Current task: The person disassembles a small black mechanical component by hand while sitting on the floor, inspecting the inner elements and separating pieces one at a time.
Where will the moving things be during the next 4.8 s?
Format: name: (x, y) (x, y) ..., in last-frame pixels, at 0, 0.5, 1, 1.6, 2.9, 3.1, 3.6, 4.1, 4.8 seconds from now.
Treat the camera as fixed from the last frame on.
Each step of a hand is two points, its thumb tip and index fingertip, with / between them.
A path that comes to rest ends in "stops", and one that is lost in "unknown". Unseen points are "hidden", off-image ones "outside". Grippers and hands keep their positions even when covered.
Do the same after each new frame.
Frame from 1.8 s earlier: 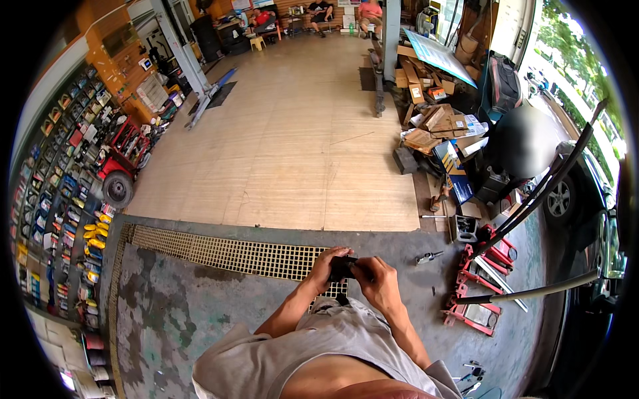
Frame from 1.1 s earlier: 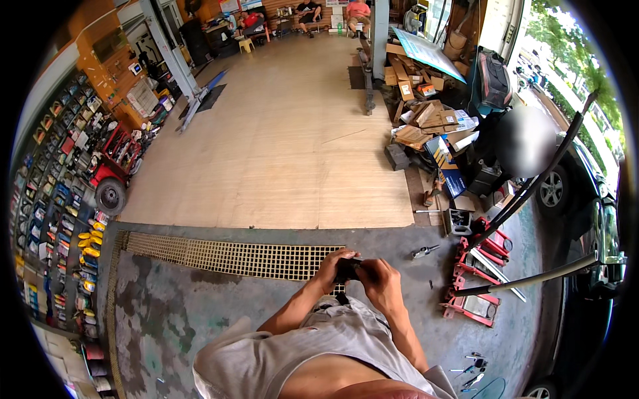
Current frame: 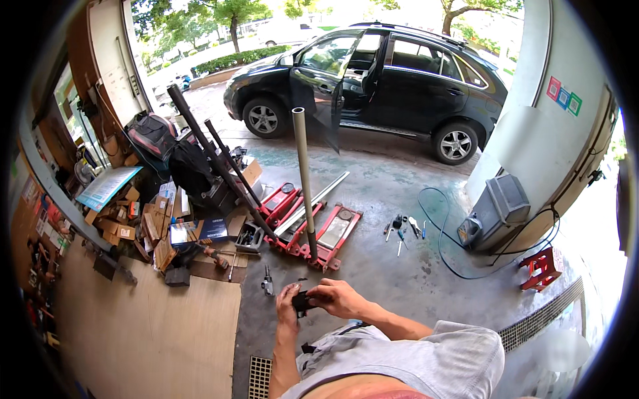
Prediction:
black ribbed plastic mechanical component: (302, 301) (357, 253) (362, 224) (370, 212) (426, 240) (430, 246) (429, 226) (420, 226) (426, 233)
left hand: (293, 286)/(299, 285) (351, 240)/(353, 241) (358, 213)/(359, 217) (367, 203)/(368, 205) (424, 229)/(410, 229) (428, 237)/(415, 235) (434, 218)/(423, 210) (421, 218)/(408, 211) (424, 225)/(411, 219)
right hand: (313, 303)/(308, 295) (370, 254)/(367, 245) (370, 224)/(370, 219) (382, 208)/(384, 211) (436, 238)/(439, 245) (440, 241)/(443, 252) (435, 224)/(442, 234) (427, 222)/(433, 232) (435, 228)/(442, 241)

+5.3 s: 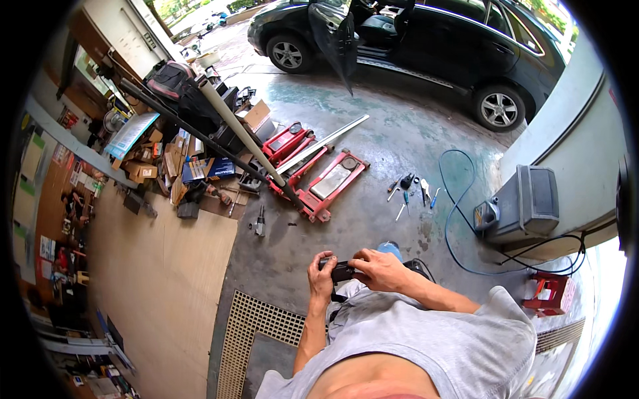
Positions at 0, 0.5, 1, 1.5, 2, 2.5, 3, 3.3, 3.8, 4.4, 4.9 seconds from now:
black ribbed plastic mechanical component: (340, 270) (336, 255) (354, 252) (394, 190) (400, 165) (397, 126) (401, 98) (399, 95) (392, 89) (396, 91) (397, 88)
left hand: (333, 258)/(332, 254) (330, 242)/(322, 238) (348, 242)/(341, 237) (387, 181)/(377, 176) (384, 158)/(384, 159) (396, 119)/(396, 124) (397, 88)/(403, 95) (390, 86)/(396, 92) (377, 73)/(389, 87) (386, 73)/(391, 84) (393, 77)/(392, 76)
right hand: (356, 278)/(350, 265) (358, 261)/(349, 250) (373, 258)/(370, 249) (411, 197)/(411, 187) (416, 162)/(414, 151) (407, 129)/(407, 123) (411, 99)/(413, 93) (411, 95)/(411, 90) (408, 90)/(406, 85) (414, 94)/(413, 95) (413, 91)/(411, 97)

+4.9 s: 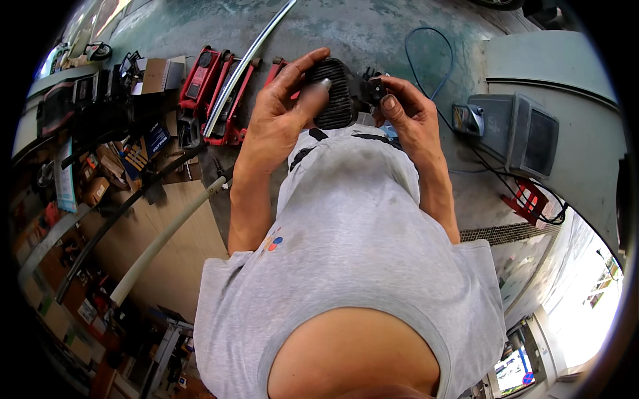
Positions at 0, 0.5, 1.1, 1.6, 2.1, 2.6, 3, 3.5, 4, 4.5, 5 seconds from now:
black ribbed plastic mechanical component: (341, 93) (338, 100) (340, 107) (338, 114) (338, 114) (344, 113) (347, 110) (357, 104) (363, 112) (357, 119) (350, 124)
left hand: (328, 86)/(326, 55) (327, 100)/(323, 61) (328, 106)/(327, 68) (333, 125)/(328, 75) (334, 126)/(330, 77) (345, 120)/(343, 76) unknown
right hand: (381, 101)/(372, 83) (381, 109)/(371, 84) (370, 118)/(372, 96) (379, 97)/(362, 93) (377, 90)/(359, 93) (382, 92)/(365, 95) (384, 89)/(369, 93) (393, 86)/(373, 89) (398, 90)/(373, 90) (397, 95)/(371, 96) (377, 100)/(377, 101)

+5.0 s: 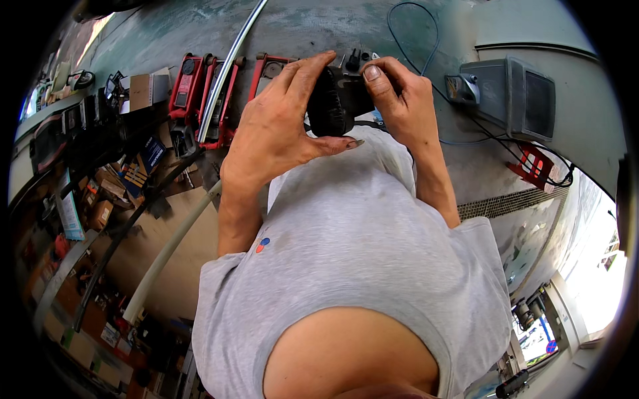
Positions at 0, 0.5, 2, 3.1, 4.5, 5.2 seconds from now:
black ribbed plastic mechanical component: (339, 100) (336, 96) (339, 104) (449, 113) (341, 186) (354, 136)
left hand: (352, 146)/(336, 56) (335, 136)/(309, 58) (349, 138)/(333, 81) (305, 77)/(285, 60) (269, 33)/(267, 36) (322, 46)/(318, 47)
right hand: (364, 71)/(365, 73) (395, 80)/(371, 74) (380, 96)/(374, 88) (446, 115)/(456, 112) (339, 196)/(345, 202) (352, 146)/(357, 151)

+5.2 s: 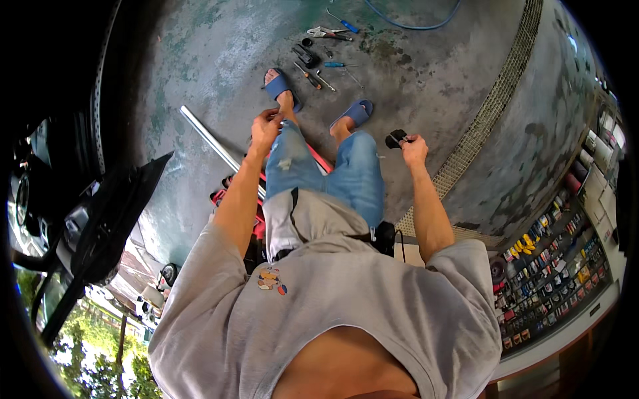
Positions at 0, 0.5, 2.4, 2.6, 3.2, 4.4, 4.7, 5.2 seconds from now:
black ribbed plastic mechanical component: (396, 139) (340, 87) (331, 78) stops
left hand: (282, 114)/(278, 112) (322, 105)/(316, 104) (230, 103)/(232, 106) (202, 182)/(201, 183) (232, 159)/(231, 156) (239, 47)/(239, 45) (233, 70)/(234, 67) (201, 142)/(200, 146)
right hand: (401, 142)/(409, 138) (346, 93)/(352, 93) (403, 165)/(403, 163) (418, 210)/(417, 208) (472, 190)/(471, 187) (408, 281)/(406, 279) (410, 186)/(413, 182) (387, 156)/(396, 144)

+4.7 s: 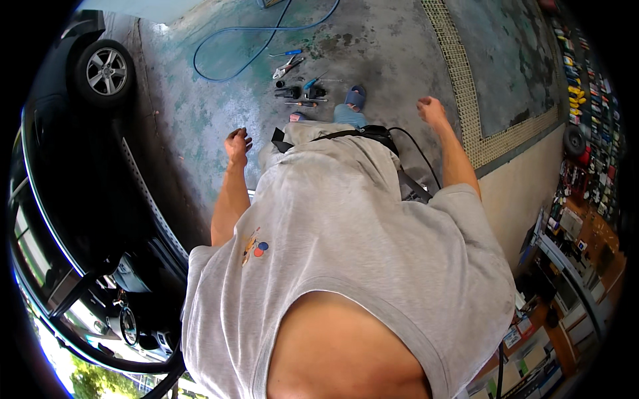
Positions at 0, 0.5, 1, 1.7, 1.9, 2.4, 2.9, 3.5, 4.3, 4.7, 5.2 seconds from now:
left hand: (243, 129)/(244, 128) (259, 188)/(260, 193) (245, 171)/(242, 173) (247, 177)/(246, 179) (249, 177)/(247, 177) (257, 201)/(254, 200) (280, 114)/(271, 111) (282, 121)/(271, 120) (290, 101)/(287, 92) (305, 117)/(303, 104) (312, 114)/(311, 105)
right hand: (419, 108)/(420, 104) (383, 102)/(383, 90) (365, 95)/(371, 80) (383, 139)/(399, 118) (401, 143)/(421, 128) (416, 136)/(429, 123) (388, 95)/(395, 83) (334, 123)/(340, 113) unknown

